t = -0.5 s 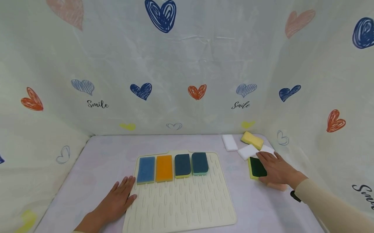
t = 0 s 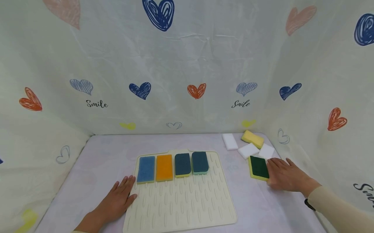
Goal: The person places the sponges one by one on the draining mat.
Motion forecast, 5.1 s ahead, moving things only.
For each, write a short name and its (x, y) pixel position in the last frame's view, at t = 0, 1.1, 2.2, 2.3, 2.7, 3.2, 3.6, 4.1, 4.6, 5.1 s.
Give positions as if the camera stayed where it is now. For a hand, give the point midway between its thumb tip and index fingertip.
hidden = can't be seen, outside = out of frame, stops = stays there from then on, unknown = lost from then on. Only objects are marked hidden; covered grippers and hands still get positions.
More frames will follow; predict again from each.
white rectangular sponge: (230, 142) (230, 142) (230, 142) (230, 142) (227, 141) (226, 141) (222, 150) (215, 159) (213, 161) (213, 161)
right hand: (269, 174) (258, 170) (231, 141) (230, 140) (229, 141) (227, 142) (223, 151) (215, 160) (213, 162) (212, 163)

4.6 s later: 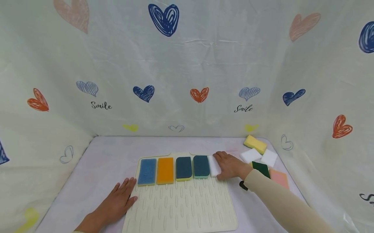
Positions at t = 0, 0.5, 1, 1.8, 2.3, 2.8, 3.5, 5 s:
dark green and yellow sponge: (261, 170) (261, 170) (261, 170) (261, 170) (261, 170) (261, 170) (261, 170) (250, 169)
right hand: (215, 167) (214, 168) (214, 167) (214, 167) (215, 167) (228, 162) (262, 175) (253, 170)

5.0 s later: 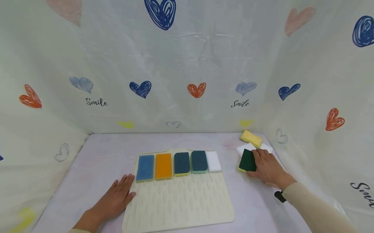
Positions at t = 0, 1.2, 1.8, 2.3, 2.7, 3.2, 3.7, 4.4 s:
dark green and yellow sponge: (248, 161) (201, 164) (168, 181) (149, 194) (142, 200) stops
right hand: (250, 164) (201, 167) (167, 184) (147, 197) (140, 202) stops

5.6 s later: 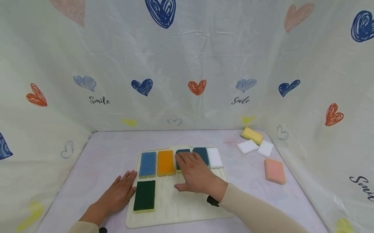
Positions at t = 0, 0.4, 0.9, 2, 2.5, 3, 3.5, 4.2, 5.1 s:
pink sponge: (275, 171) (275, 171) hidden (273, 170) (266, 164) (257, 159) (246, 158) (225, 160) (176, 188)
right hand: (173, 173) (204, 165) (249, 165) (277, 174) (271, 167) (261, 162) (248, 160) (227, 161) (175, 188)

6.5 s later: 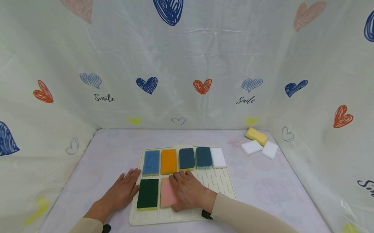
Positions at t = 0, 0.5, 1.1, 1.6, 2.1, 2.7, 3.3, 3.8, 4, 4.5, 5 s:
right hand: (169, 195) (169, 195) (167, 194) (176, 184) (221, 148) (253, 144) (255, 148) (261, 151) (259, 151) stops

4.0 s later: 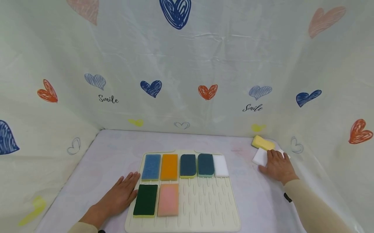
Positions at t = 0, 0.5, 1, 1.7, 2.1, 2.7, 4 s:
white rectangular sponge: (261, 157) (261, 156) (260, 156) (256, 157) (253, 160) (237, 166) (191, 200)
right hand: (265, 161) (263, 160) (264, 160) (259, 159) (256, 162) (239, 166) (190, 200)

